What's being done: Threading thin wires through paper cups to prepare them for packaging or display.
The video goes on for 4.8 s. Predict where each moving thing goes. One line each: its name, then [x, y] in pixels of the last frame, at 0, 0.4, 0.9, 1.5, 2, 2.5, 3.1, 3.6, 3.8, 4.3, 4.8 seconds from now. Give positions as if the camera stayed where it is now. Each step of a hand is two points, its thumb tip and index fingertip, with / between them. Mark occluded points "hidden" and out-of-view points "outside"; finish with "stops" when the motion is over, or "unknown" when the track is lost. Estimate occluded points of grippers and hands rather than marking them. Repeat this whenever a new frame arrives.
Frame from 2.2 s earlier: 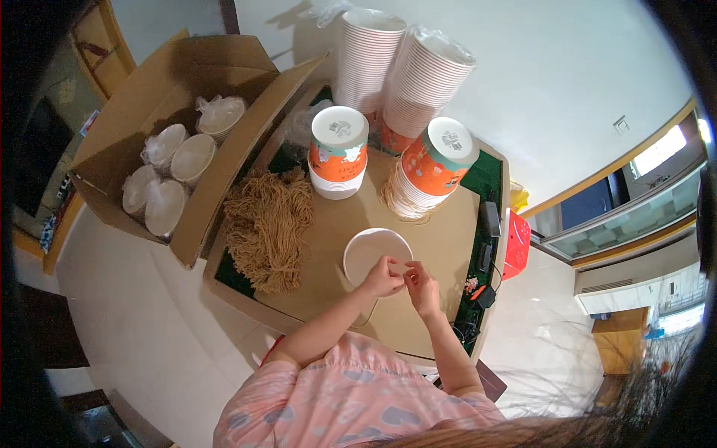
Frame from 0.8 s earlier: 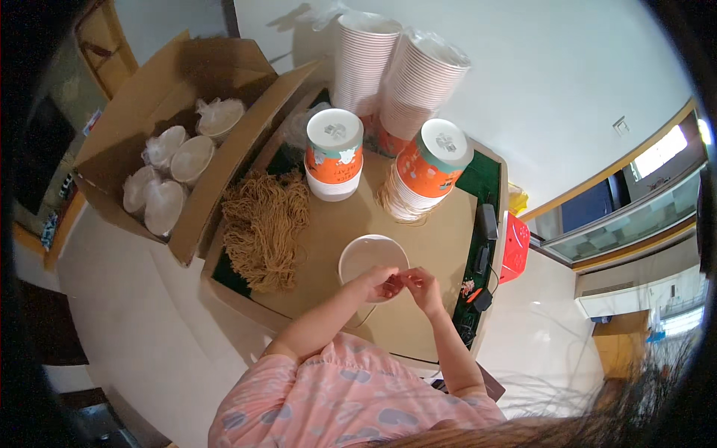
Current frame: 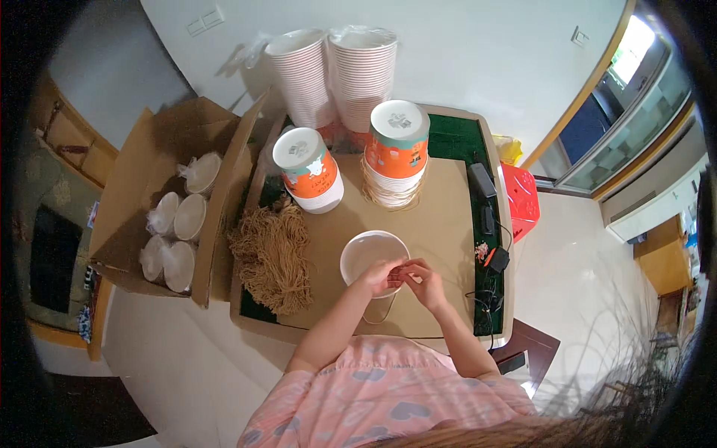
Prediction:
piece of brown twine: [391, 295] [390, 296] [392, 288] [391, 289] [396, 279] stops
left hand: [400, 261]/[406, 266] [390, 260]/[395, 263] [395, 264]/[397, 271] [398, 268]/[399, 269] [401, 276]/[400, 274] [397, 275]/[395, 272] [398, 274]/[395, 271] [396, 272]/[395, 272] [391, 271]/[390, 270] [393, 272]/[394, 270] [387, 276]/[385, 272]

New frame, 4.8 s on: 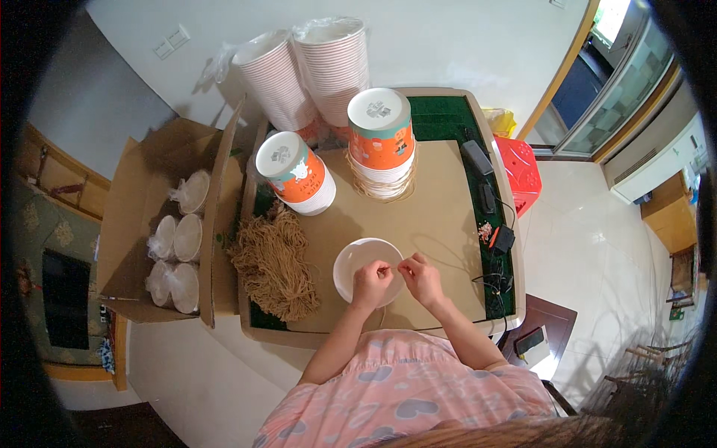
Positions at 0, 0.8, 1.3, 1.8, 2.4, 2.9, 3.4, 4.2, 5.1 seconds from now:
orange printed paper cup: [369, 271] [367, 271] [366, 267] [374, 249] [378, 242] [357, 237] [361, 242] [366, 241] [366, 250]
piece of brown twine: [393, 274] [391, 271] [396, 277] [394, 245] [384, 250] [404, 250] [382, 260] [381, 266] [397, 266]
left hand: [389, 271]/[386, 267] [385, 266]/[385, 267] [394, 279]/[393, 281] [384, 272]/[389, 264] [361, 251]/[367, 234] [371, 265]/[370, 260] [370, 266]/[371, 257] [377, 267]/[383, 256] [392, 269]/[393, 268]
right hand: [403, 269]/[403, 269] [398, 271]/[400, 269] [401, 273]/[402, 269] [409, 229]/[408, 227] [406, 264]/[402, 262] [434, 259]/[435, 248] [391, 264]/[390, 268] [390, 268]/[388, 270] [407, 265]/[408, 261]

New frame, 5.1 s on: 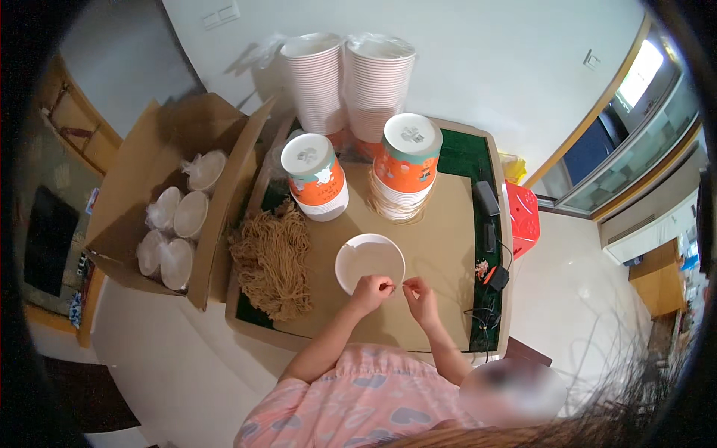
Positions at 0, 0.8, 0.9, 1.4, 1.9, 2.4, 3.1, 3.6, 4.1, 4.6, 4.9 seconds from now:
piece of brown twine: [397, 286] [398, 276] [399, 276] [378, 261] [395, 275] [395, 278] [397, 282] [392, 281] stops
left hand: [391, 288]/[392, 286] [399, 283]/[394, 280] [398, 282]/[393, 281] [360, 266]/[364, 252] [396, 285]/[393, 267] [392, 284]/[390, 287] [393, 280]/[394, 285] [386, 282]/[388, 283] [386, 282]/[388, 280] [387, 282]/[386, 279] [382, 280]/[381, 277]
right hand: [406, 287]/[407, 283] [402, 277]/[402, 275] [403, 275]/[404, 272] [400, 273]/[402, 270] [400, 275]/[402, 275] [399, 279]/[399, 278] [400, 285]/[403, 282] [396, 290]/[394, 283] [395, 283]/[397, 282] [395, 283]/[395, 282] [388, 290]/[392, 280]

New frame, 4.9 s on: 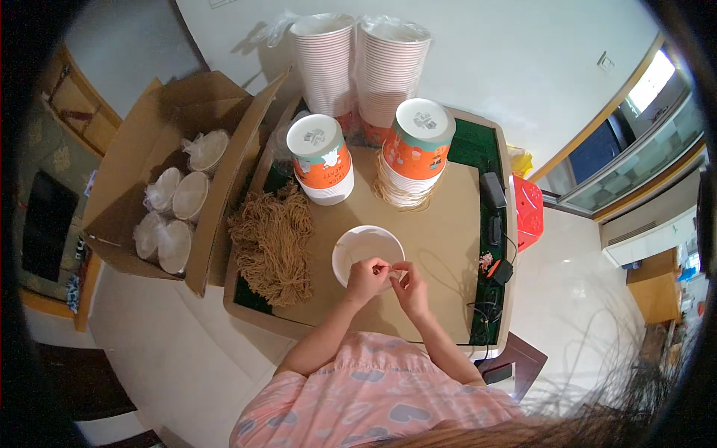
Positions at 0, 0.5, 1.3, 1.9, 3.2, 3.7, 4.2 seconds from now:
orange printed paper cup: [367, 258] [367, 258] [367, 258] [367, 258] [380, 264] [391, 270] [398, 282]
piece of brown twine: [391, 269] [388, 271] [391, 272] [390, 268] [412, 270] [390, 249] hidden
left hand: [387, 268]/[386, 265] [383, 270]/[382, 268] [386, 272]/[386, 269] [387, 268]/[387, 267] [404, 274]/[401, 274] [359, 246]/[354, 232] [364, 272]/[362, 279]
right hand: [392, 279]/[397, 269] [393, 275]/[395, 271] [397, 275]/[399, 274] [396, 273]/[397, 271] [419, 275]/[420, 270] [419, 254]/[419, 252] [422, 274]/[423, 275]

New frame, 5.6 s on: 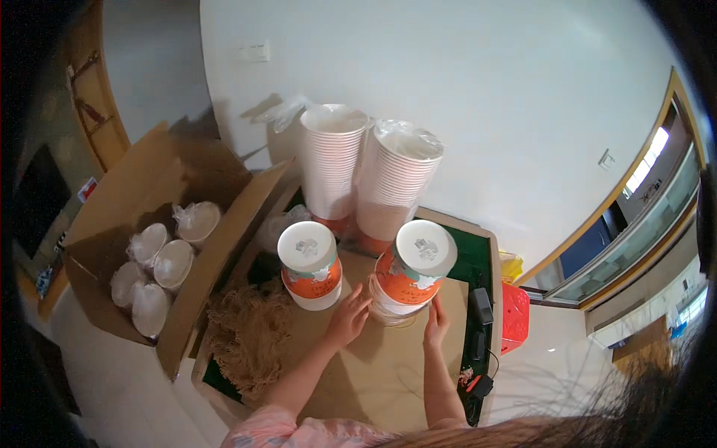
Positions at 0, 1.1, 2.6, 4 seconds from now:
orange printed paper cup: [309, 260] [312, 261] [358, 389] [365, 383]
left hand: [366, 313]/[370, 303] [282, 273]/[285, 275] [248, 335]/[246, 334] [326, 433]/[324, 430]
right hand: [431, 306]/[433, 293] [347, 280]/[345, 281] [379, 414]/[376, 411] [365, 409]/[355, 412]

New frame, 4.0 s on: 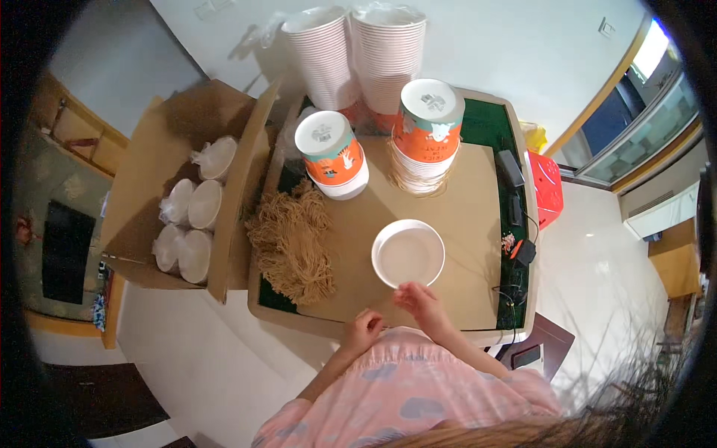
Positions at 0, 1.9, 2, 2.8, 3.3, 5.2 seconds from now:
orange printed paper cup: [408, 254] [415, 231] [418, 230] [422, 224] [420, 223] [409, 239]
piece of brown twine: [387, 307] [423, 285] [424, 284] [431, 285] stops
left hand: [381, 321]/[379, 319] [426, 255]/[424, 251] [428, 254]/[427, 250] [435, 254]/[436, 247] [430, 251]/[433, 243] [430, 258]/[434, 255]
right hand: [413, 283]/[403, 288] [439, 259]/[434, 256] [441, 258]/[436, 255] [451, 252]/[447, 250] [446, 253]/[444, 250] [439, 260]/[433, 264]

